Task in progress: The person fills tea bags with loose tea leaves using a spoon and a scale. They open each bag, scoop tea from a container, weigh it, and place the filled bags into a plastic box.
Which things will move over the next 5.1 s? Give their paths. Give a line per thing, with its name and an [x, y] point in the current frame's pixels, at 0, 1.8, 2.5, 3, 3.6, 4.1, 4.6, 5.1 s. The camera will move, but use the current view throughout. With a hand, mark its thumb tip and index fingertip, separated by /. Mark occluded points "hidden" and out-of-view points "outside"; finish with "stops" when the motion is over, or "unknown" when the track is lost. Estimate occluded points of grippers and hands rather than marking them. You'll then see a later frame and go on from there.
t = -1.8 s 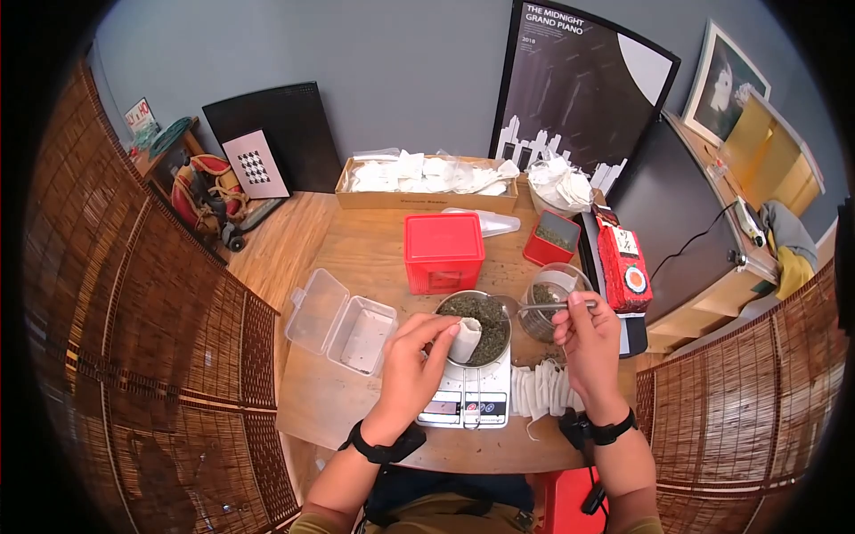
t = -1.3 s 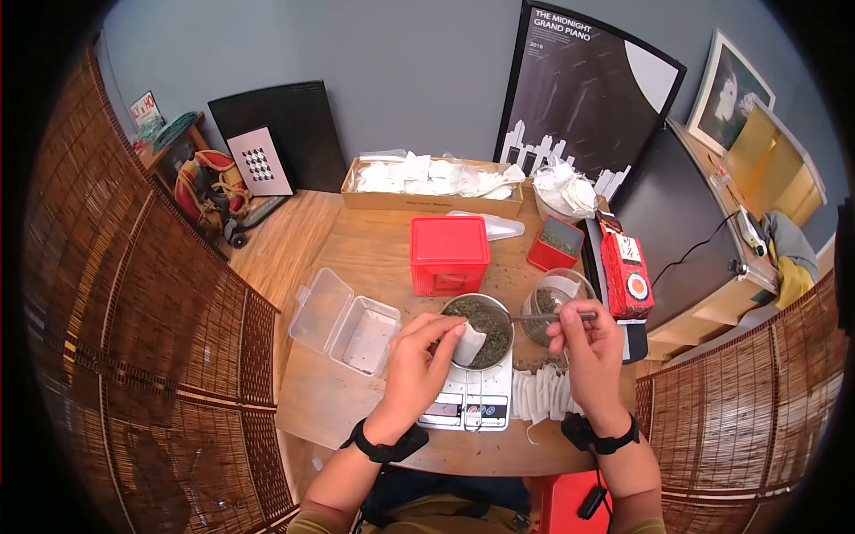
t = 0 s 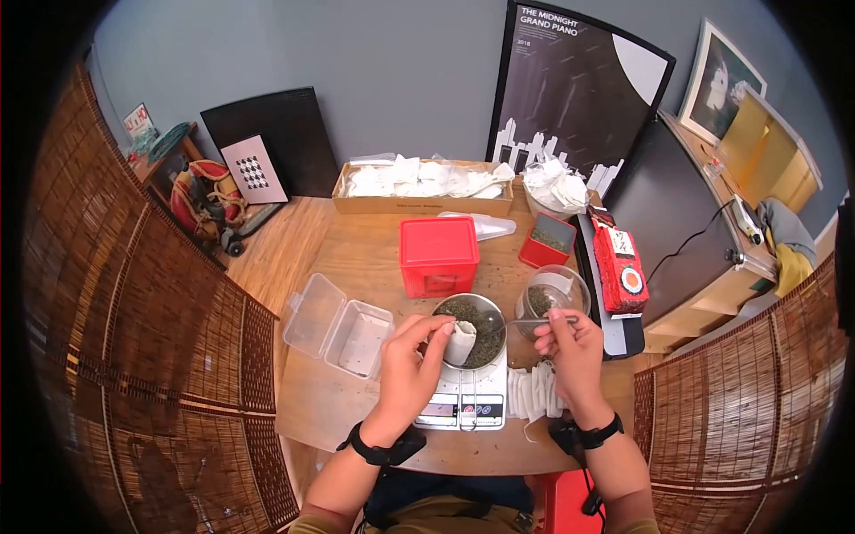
right hand: [553, 313]/[545, 315] [544, 319]/[536, 320] [568, 301]/[557, 304] [550, 325]/[545, 317] [536, 331]/[536, 323] [544, 320]/[537, 321] [568, 307]/[558, 308] [551, 320]/[543, 316]

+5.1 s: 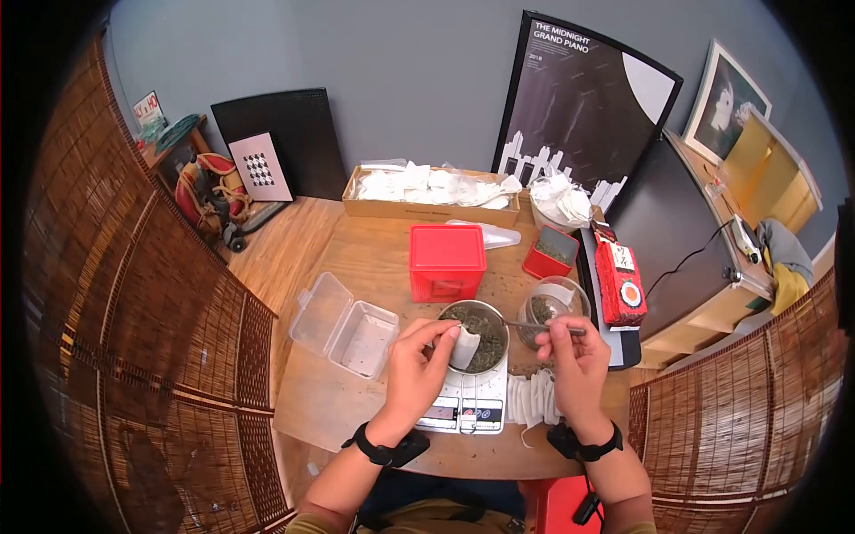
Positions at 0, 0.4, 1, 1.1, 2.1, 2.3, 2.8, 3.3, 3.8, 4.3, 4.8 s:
metal spoon: [526, 326] [550, 335] [530, 341] [529, 351] [523, 345] [523, 342] [538, 326] [528, 324] [529, 350] [522, 335] [518, 336]
right hand: [554, 327]/[547, 324] [560, 341]/[556, 338] [564, 343]/[559, 343] [558, 352]/[554, 351] [550, 340]/[542, 340] [555, 337]/[546, 339] [577, 317]/[566, 320] [557, 319]/[550, 319] [539, 355]/[540, 347] [540, 345]/[540, 340] [551, 332]/[542, 333]

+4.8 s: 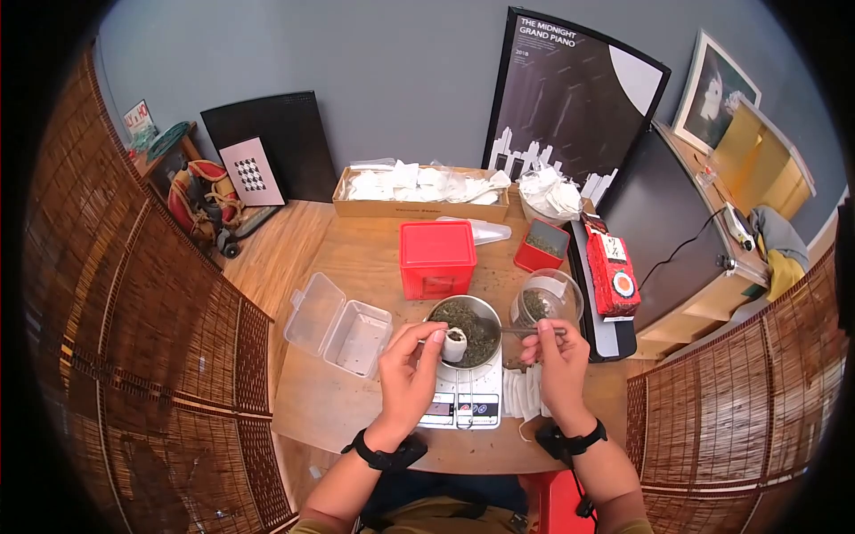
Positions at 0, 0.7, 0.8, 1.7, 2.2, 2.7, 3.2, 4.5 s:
metal spoon: [510, 330] [527, 315] [524, 318] [525, 338] [512, 328] [511, 332] [531, 316] [501, 337]
right hand: [543, 324]/[534, 325] [560, 306]/[550, 309] [554, 310]/[545, 312] [547, 346]/[541, 340] [530, 338]/[528, 329] [542, 326]/[533, 327] [568, 308]/[555, 311] [514, 359]/[515, 348]

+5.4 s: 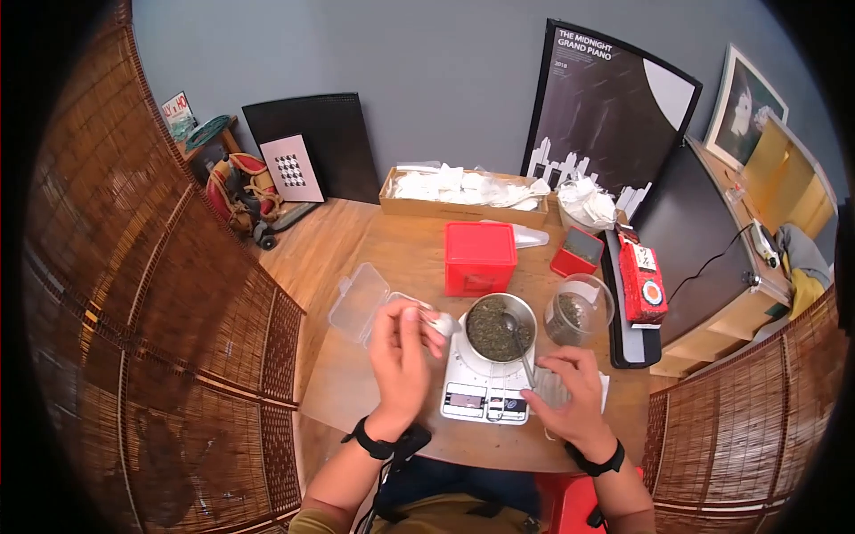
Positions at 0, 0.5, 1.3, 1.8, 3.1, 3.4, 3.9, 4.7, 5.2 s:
white tea bag: [442, 324] [403, 318] [400, 306] [399, 313] stops
white tea bag: hidden hidden [584, 385] [601, 390] [557, 418] [543, 429] [557, 420] [550, 431] [550, 424]
left hand: [413, 311]/[421, 306] [384, 295]/[391, 299] [407, 308]/[403, 304] [432, 329]/[420, 329] [525, 404]/[536, 393] [524, 425]/[536, 416] [542, 436]/[549, 429] [543, 437]/[540, 433] [540, 435]/[535, 432]
right hand: [526, 394]/[544, 362] [532, 402]/[549, 375] [562, 404]/[575, 384] [604, 396]/[610, 388] [562, 437]/[570, 432] [548, 432]/[550, 424] [579, 435]/[596, 416] [547, 445]/[556, 438] [559, 437]/[576, 422]

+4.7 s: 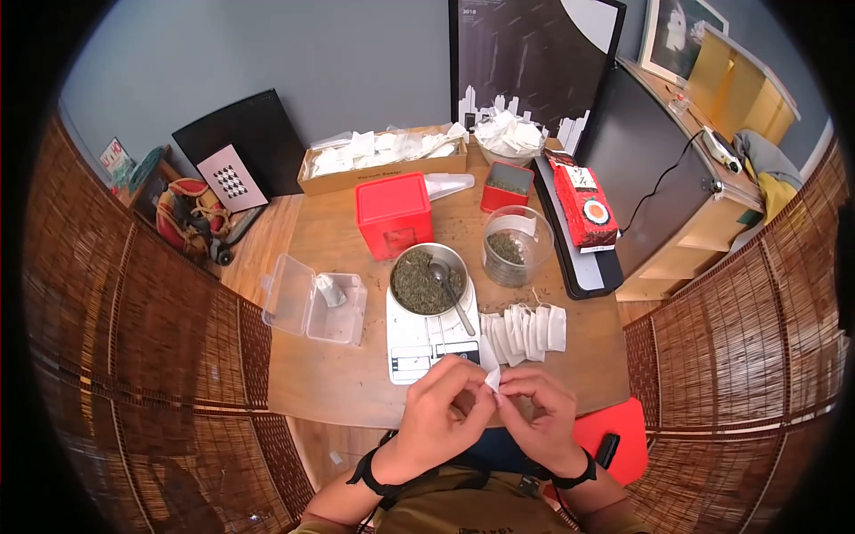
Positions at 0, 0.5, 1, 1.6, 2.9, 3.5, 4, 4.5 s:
metal spoon: [453, 296] [453, 296] [453, 296] [453, 296] [453, 296] [453, 295] [477, 288] [467, 287]
white tea bag: [493, 380] [491, 373] [469, 361] [453, 341] [424, 305] [386, 277] [393, 287] [393, 291]
left hand: [487, 389]/[481, 385] [484, 386]/[477, 384] [479, 387]/[470, 381] [468, 383]/[457, 367] [421, 328]/[425, 330] [369, 291]/[383, 294] [375, 295]/[386, 304] [373, 297]/[386, 307]
right hand: [497, 397]/[503, 387] [506, 386]/[519, 367] [492, 384]/[493, 371] [471, 357]/[477, 356] [436, 323]/[439, 296] [476, 327]/[453, 302] [503, 299]/[496, 282] [487, 289]/[478, 279]

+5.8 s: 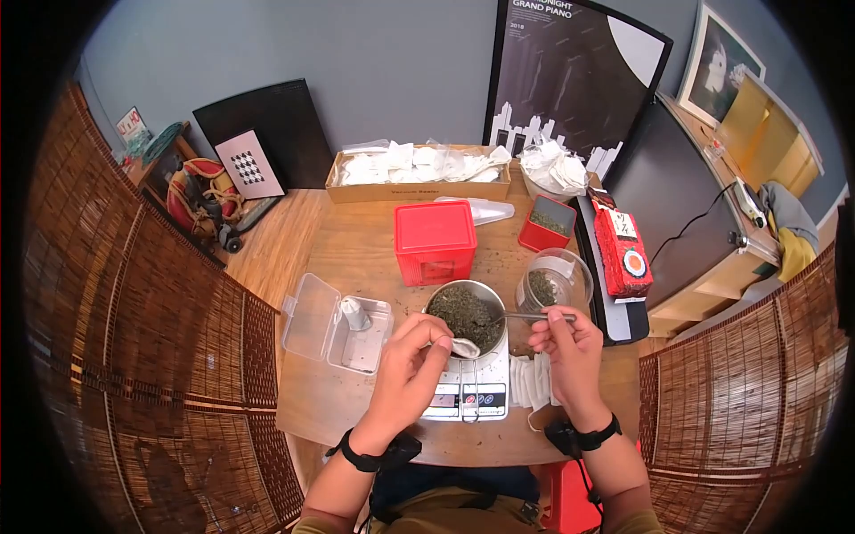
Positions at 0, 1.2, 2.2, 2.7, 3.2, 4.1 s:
white tea bag: [462, 347] [466, 335] [475, 366] [475, 372] [479, 370] [465, 376]
left hand: [442, 341]/[446, 350] [439, 339]/[447, 346] [457, 365]/[455, 356] [458, 366]/[463, 367] [464, 375]/[468, 367] [458, 398]/[477, 388]
right hand: [553, 313]/[542, 310] [533, 344]/[535, 326] [492, 382]/[491, 360] [492, 389]/[490, 367] [498, 382]/[495, 367] [488, 380]/[492, 374]

